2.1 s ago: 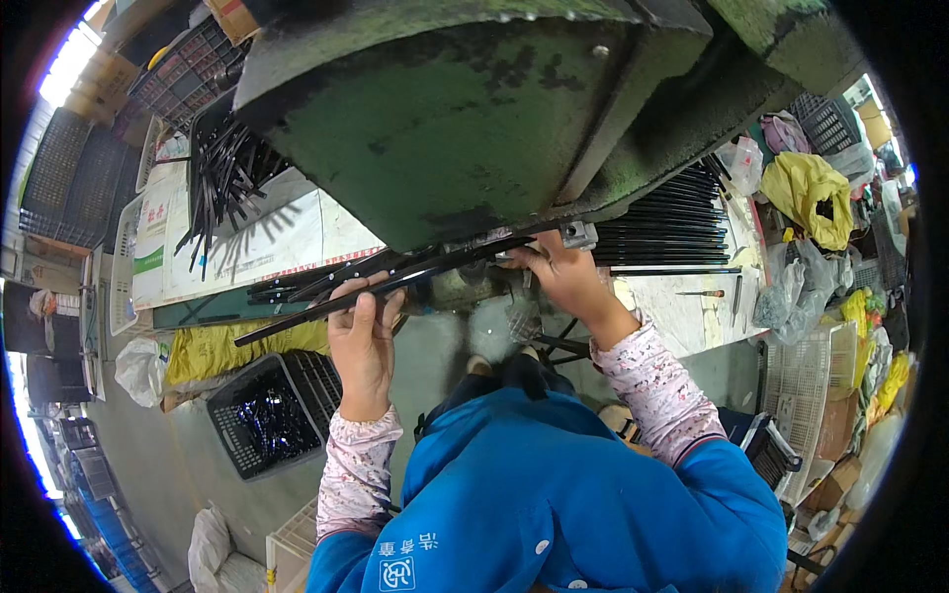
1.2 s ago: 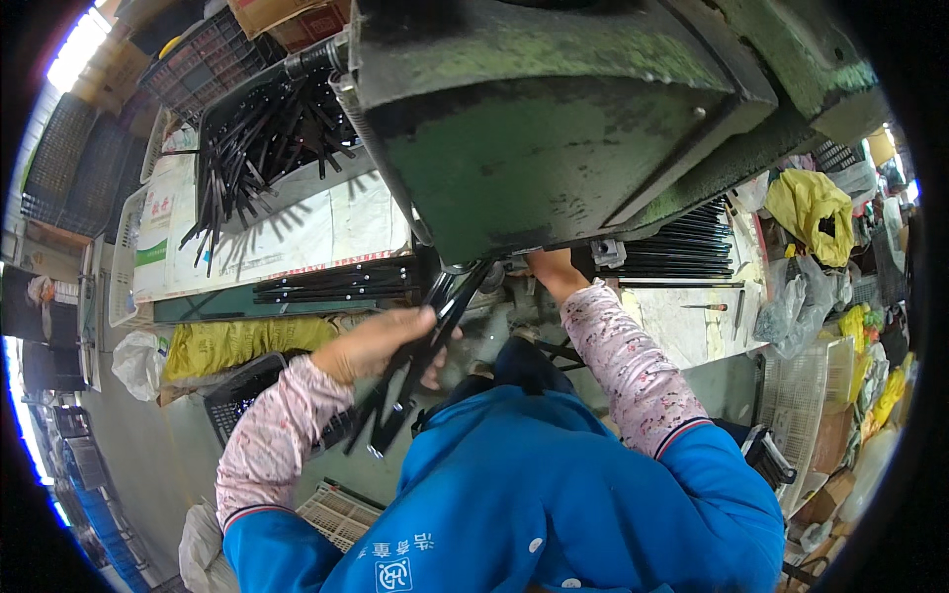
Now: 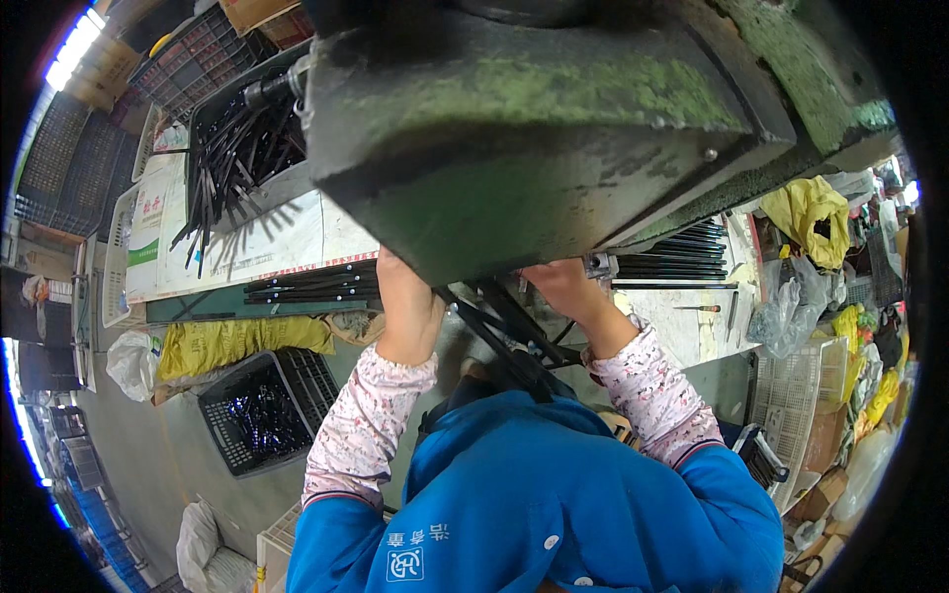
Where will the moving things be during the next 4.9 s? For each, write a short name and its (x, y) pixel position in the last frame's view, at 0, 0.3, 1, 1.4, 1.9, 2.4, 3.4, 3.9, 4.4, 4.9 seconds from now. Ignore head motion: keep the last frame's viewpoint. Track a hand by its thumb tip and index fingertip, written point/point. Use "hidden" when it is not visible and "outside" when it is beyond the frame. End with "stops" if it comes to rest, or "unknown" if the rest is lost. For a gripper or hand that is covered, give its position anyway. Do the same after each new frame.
black riveted folding linkage: (474, 311) (442, 294) (416, 283) (428, 274) (420, 282) (335, 272) (319, 264) stops
black riveted folding linkage: hidden hidden hidden hidden hidden hidden (380, 260) (394, 329) (390, 358) (488, 283)
left hand: (426, 228)/(417, 206) (409, 234)/(406, 222) (420, 276)/(419, 266) (426, 256)/(438, 260) (394, 267)/(403, 275) (326, 240)/(330, 260) (425, 378)/(431, 386) (302, 346)/(236, 331) (339, 290)/(319, 273) (436, 243)/(423, 232)
right hand: (524, 270)/(497, 250) (504, 271)/(491, 249) (506, 279)/(511, 265) (541, 234)/(537, 222) (531, 248)/(527, 224) (537, 227)/(539, 214) (390, 305)/(387, 305) (397, 375)/(398, 366) (425, 405)/(422, 394) (504, 293)/(505, 282)

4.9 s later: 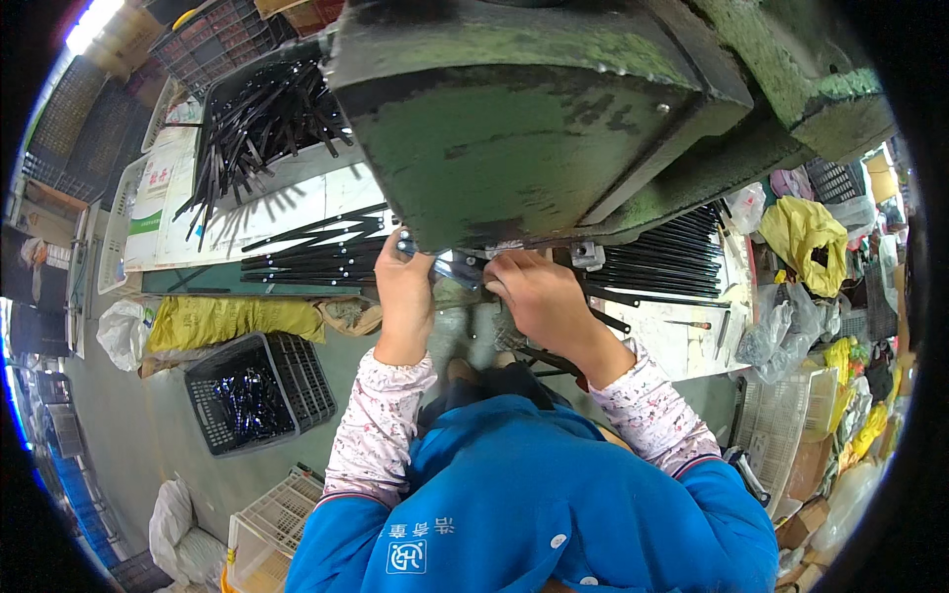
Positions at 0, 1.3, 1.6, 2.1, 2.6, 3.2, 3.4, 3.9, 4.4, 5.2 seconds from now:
black riveted folding linkage: (482, 276) (475, 306) (488, 312) (480, 304) (468, 297) (487, 282) (441, 278) (366, 261) stops
black metal rod: (670, 301) (670, 301) (665, 301) (573, 272) (537, 274) (551, 294) (448, 263) (397, 248) (398, 252) (385, 256)
left hand: (436, 233)/(424, 222) (421, 255)/(404, 251) (394, 275)/(382, 263) (392, 274)/(390, 262) (508, 328)/(510, 324) (526, 295)/(539, 306) (478, 286)/(468, 308) (366, 252)/(385, 249) (370, 256)/(382, 253) (372, 261)/(384, 256)
right hand: (497, 287)/(498, 276) (536, 275)/(540, 261) (622, 302)/(620, 296) (512, 280)/(513, 262) (494, 264)/(495, 246) (512, 281)/(520, 263) (510, 257)/(512, 245) (532, 247)/(533, 234) (494, 249)/(484, 233) (486, 238)/(485, 219)

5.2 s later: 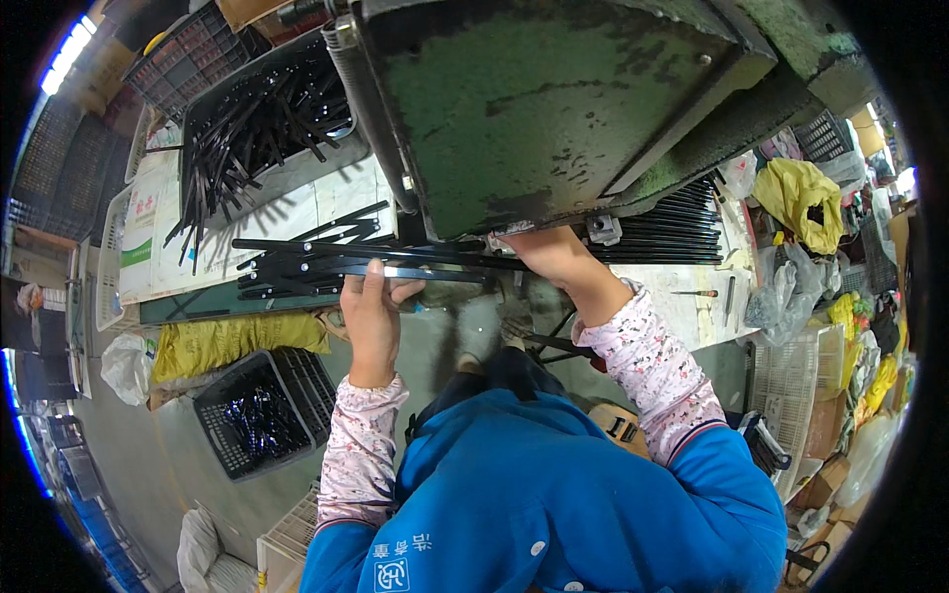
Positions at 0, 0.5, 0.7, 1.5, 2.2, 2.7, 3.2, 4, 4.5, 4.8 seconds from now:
black metal rod: hidden hidden hidden hidden hidden hidden hidden hidden (623, 261) (512, 284)
left hand: (372, 261)/(384, 255) (372, 258)/(382, 255) (372, 261)/(383, 258) (376, 265)/(385, 259) (372, 266)/(383, 257) (376, 266)/(383, 257) (413, 279)/(417, 269) (416, 258)/(418, 247) (452, 293)/(462, 292) (479, 305)/(472, 288)
right hand: (486, 226)/(483, 207) (483, 221)/(481, 210) (504, 236)/(506, 218) (492, 251)/(497, 236) (534, 246)/(514, 215) (537, 228)/(526, 206) (547, 230)/(542, 213) (482, 260)/(478, 236) (572, 270)/(569, 258) (485, 321)/(483, 291)

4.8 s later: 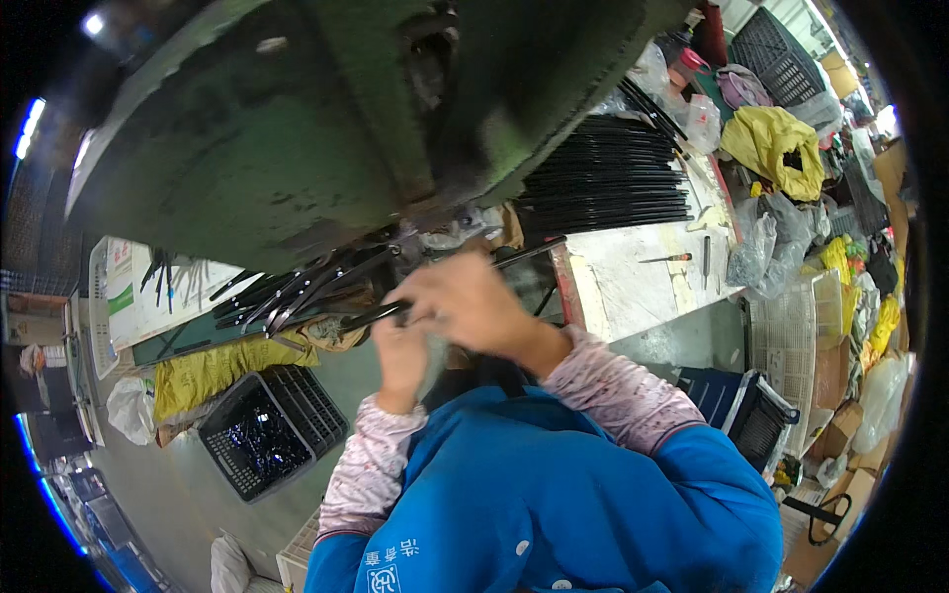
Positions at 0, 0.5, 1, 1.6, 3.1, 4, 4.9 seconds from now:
black riveted folding linkage: (319, 289) (318, 283) (324, 303) (347, 367) (333, 293) (340, 281) (268, 290)
black metal rod: (452, 280) (330, 297) (319, 315) (367, 364) hidden hidden hidden
left hand: (425, 305)/(418, 289) (302, 295)/(312, 296) (372, 285)/(369, 295) (373, 350)/(377, 331) (350, 275)/(331, 264) (345, 246)/(356, 251) (273, 271)/(287, 281)
right hand: (426, 323)/(418, 294) (446, 250)/(433, 229) (452, 229)/(441, 202) (453, 212)/(456, 199) (426, 267)/(425, 247) (449, 227)/(442, 216) (472, 195)/(470, 188)

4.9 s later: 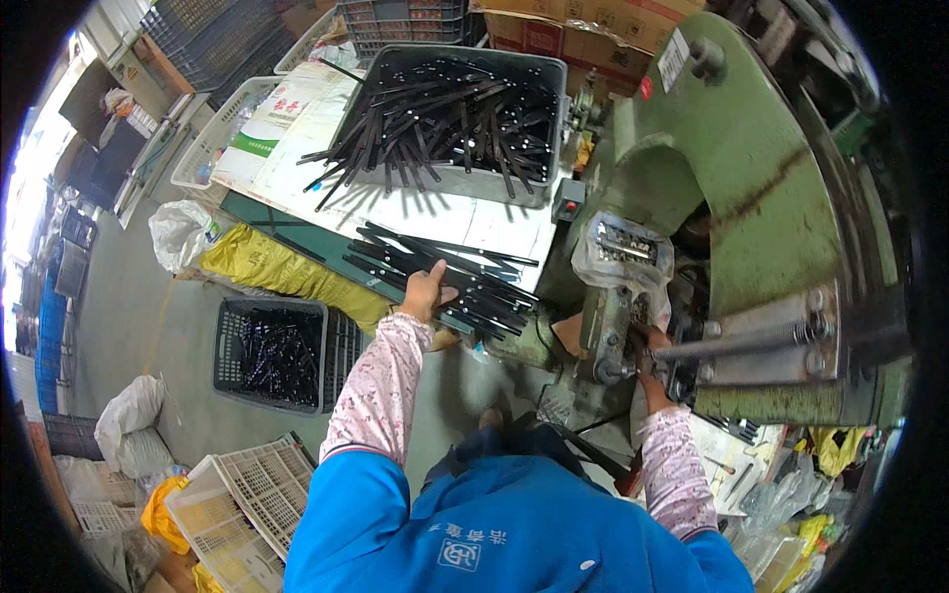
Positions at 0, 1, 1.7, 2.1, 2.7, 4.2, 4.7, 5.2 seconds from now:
black riveted folding linkage: hidden (435, 127) (594, 410) (608, 405) (578, 405) (583, 403) (601, 396) (540, 348)
black metal rod: hidden hidden hidden hidden (724, 425) (702, 417) (701, 435) (610, 378)
left hand: (440, 259)/(445, 277) (452, 138)/(444, 131) (592, 378)/(603, 403) (609, 368)/(616, 390) (574, 394)/(571, 412) (610, 446)/(604, 447) (628, 426)/(632, 432) (574, 369)/(571, 380)
right hand: (642, 330)/(643, 323) (640, 351)/(641, 345) (634, 356)/(647, 337) (644, 369)/(647, 364) (604, 363)/(613, 346) (628, 383)/(641, 365) (626, 383)/(637, 372) (646, 349)/(645, 334)

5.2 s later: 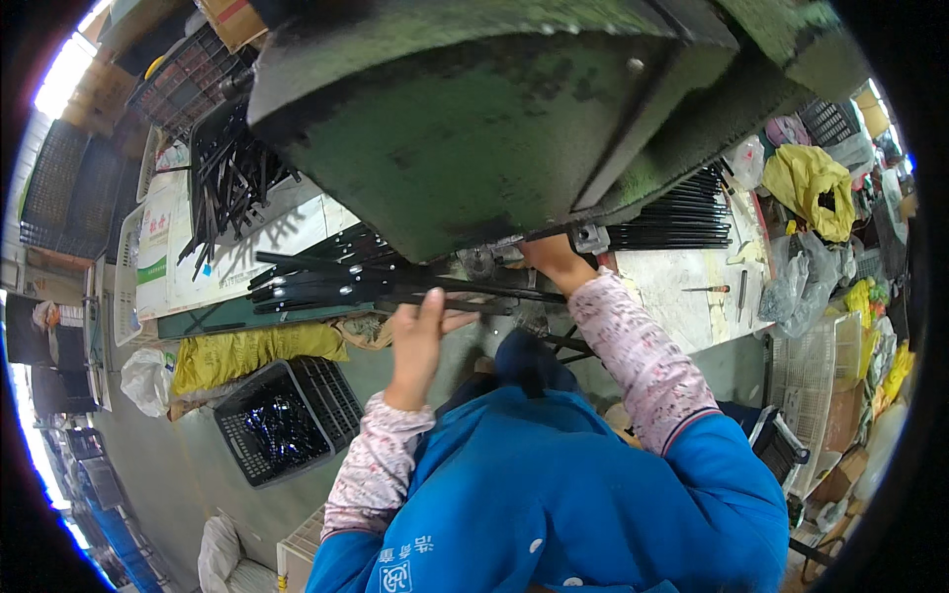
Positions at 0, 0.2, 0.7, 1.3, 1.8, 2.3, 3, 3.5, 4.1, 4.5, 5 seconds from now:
black riveted folding linkage: (393, 289) (357, 297) (366, 287) (363, 288) (373, 289) (411, 271) (394, 284) (377, 288) (376, 284) (375, 297) (407, 356)
black metal rod: (415, 279) (384, 280) (385, 265) (380, 270) (404, 268) hidden hidden hidden hidden hidden hidden
black metal rod: hidden hidden hidden hidden hidden hidden hidden (544, 280) (396, 294) (361, 316) (420, 358)
left hand: (440, 288)/(450, 299) (382, 291)/(397, 282) (385, 274)/(404, 271) (386, 276)/(403, 266) (412, 283)/(426, 279) (426, 258)/(431, 247) (424, 270)/(434, 259) (514, 314)/(505, 291) (396, 292)/(396, 277) (430, 300)/(447, 306) (423, 327)/(441, 329)
right hand: (545, 225)/(534, 211) (520, 239)/(520, 219) (497, 240)/(485, 211) (494, 265)/(492, 243) (522, 245)/(519, 230) (510, 232)/(506, 218) (525, 266)/(527, 242) (497, 317)/(483, 298) (505, 263)/(503, 240) (499, 258)/(493, 234) (516, 225)/(513, 210)

